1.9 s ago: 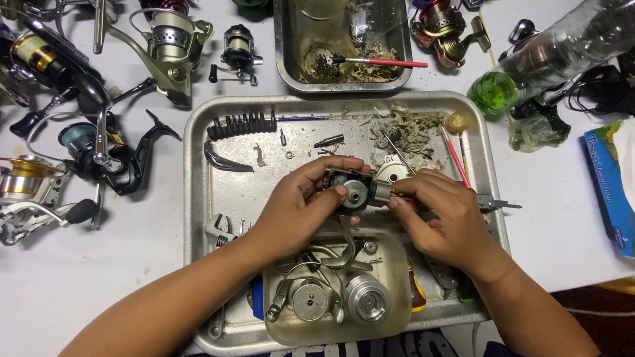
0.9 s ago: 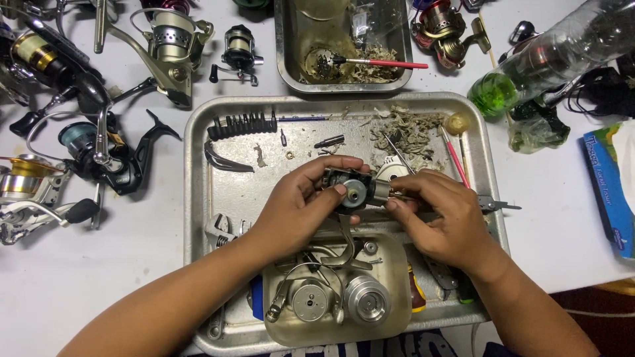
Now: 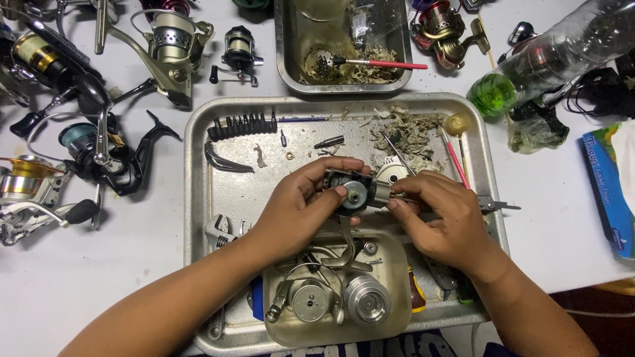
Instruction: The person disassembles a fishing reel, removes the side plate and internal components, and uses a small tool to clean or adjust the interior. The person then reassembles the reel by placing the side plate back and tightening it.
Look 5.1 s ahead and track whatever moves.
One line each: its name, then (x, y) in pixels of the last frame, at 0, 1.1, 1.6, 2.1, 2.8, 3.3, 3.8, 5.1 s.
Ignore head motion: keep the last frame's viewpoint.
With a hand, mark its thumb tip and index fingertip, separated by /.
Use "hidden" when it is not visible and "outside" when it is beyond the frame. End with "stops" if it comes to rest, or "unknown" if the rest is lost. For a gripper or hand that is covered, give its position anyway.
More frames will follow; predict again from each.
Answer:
silver spinning reel body: (357, 192) (357, 192) (357, 192) (357, 193) (357, 195) (356, 192) (342, 167) (306, 135)
silver reel side plate: (393, 175) (393, 175) (393, 175) (393, 175) (393, 175) (393, 175) (393, 175) (385, 188)
left hand: (346, 189)/(362, 167) (346, 190)/(362, 168) (345, 191)/(362, 167) (348, 192)/(364, 170) (343, 188)/(363, 168) (320, 158)/(330, 174) (335, 190)/(340, 137) (291, 136)/(303, 109)
right hand: (391, 202)/(395, 192) (389, 205)/(392, 189) (389, 202)/(395, 193) (393, 199)/(394, 205) (393, 201)/(394, 202) (395, 194)/(390, 196) (402, 176)/(406, 149) (383, 202)/(378, 179)

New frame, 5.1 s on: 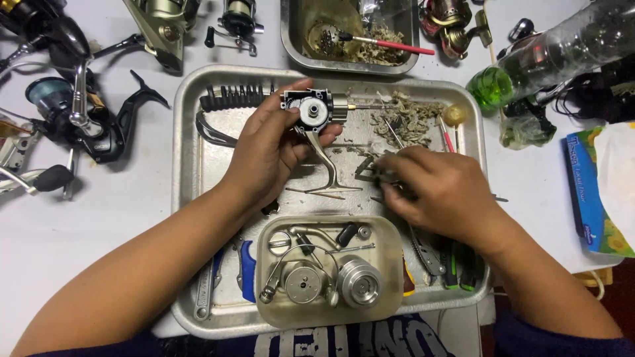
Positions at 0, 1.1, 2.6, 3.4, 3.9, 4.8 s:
silver spinning reel body: (313, 111) (323, 125) (308, 131) (307, 110) (333, 124) (350, 141)
silver reel side plate: (388, 173) (451, 134) (324, 128) (305, 105) (330, 126) (345, 149)
left hand: (297, 110)/(310, 83) (307, 119)/(321, 95) (330, 139)/(328, 106) (316, 116)/(317, 82) (338, 152)/(338, 99) (331, 164)/(352, 118)
right hand: (384, 187)/(381, 163) (466, 164)/(461, 97) (334, 158)/(310, 110) (361, 136)/(365, 110) (377, 125)/(376, 115) (390, 140)/(388, 130)

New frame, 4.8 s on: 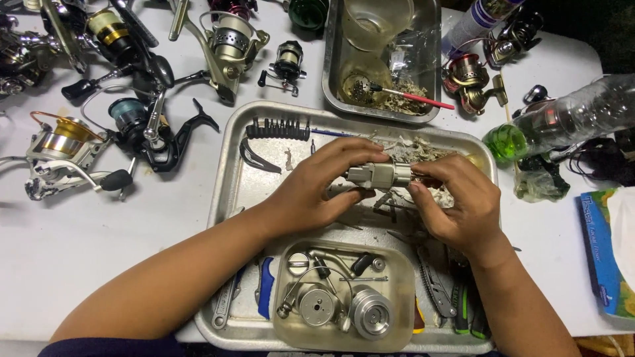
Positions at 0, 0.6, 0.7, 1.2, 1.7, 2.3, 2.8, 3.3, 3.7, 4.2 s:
right hand: (413, 179)/(412, 170) (415, 178)/(405, 176) (410, 181)/(405, 176) (406, 185)/(406, 177) (409, 187)/(413, 180) (419, 187)/(424, 183) (419, 184)/(423, 179) (413, 185)/(416, 179) (409, 185)/(411, 182) (404, 186)/(408, 183)

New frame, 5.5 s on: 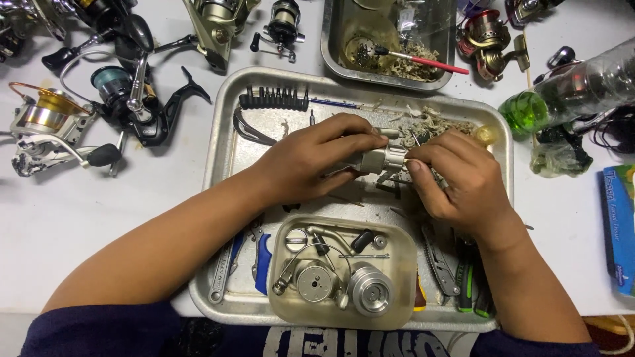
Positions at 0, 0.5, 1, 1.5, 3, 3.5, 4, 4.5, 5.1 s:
right hand: (414, 159)/(410, 161) (407, 162)/(409, 157) (411, 161)/(410, 162) (406, 164)/(410, 160) stops

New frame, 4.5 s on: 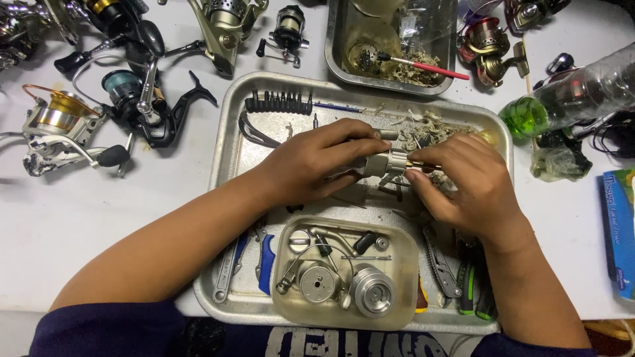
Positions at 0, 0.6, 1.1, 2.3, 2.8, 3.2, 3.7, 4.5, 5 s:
left hand: (359, 172)/(386, 144) (358, 172)/(386, 145) (363, 183)/(383, 146) (364, 190)/(383, 154) (364, 193)/(384, 158) (364, 192)/(384, 158) stops
right hand: (406, 169)/(414, 160) (407, 167)/(413, 159) (410, 164)/(412, 160) (414, 165)/(407, 163) (413, 163)/(411, 178) (415, 163)/(411, 176) (416, 169)/(411, 170) (416, 165)/(413, 176) (414, 167)/(407, 170)

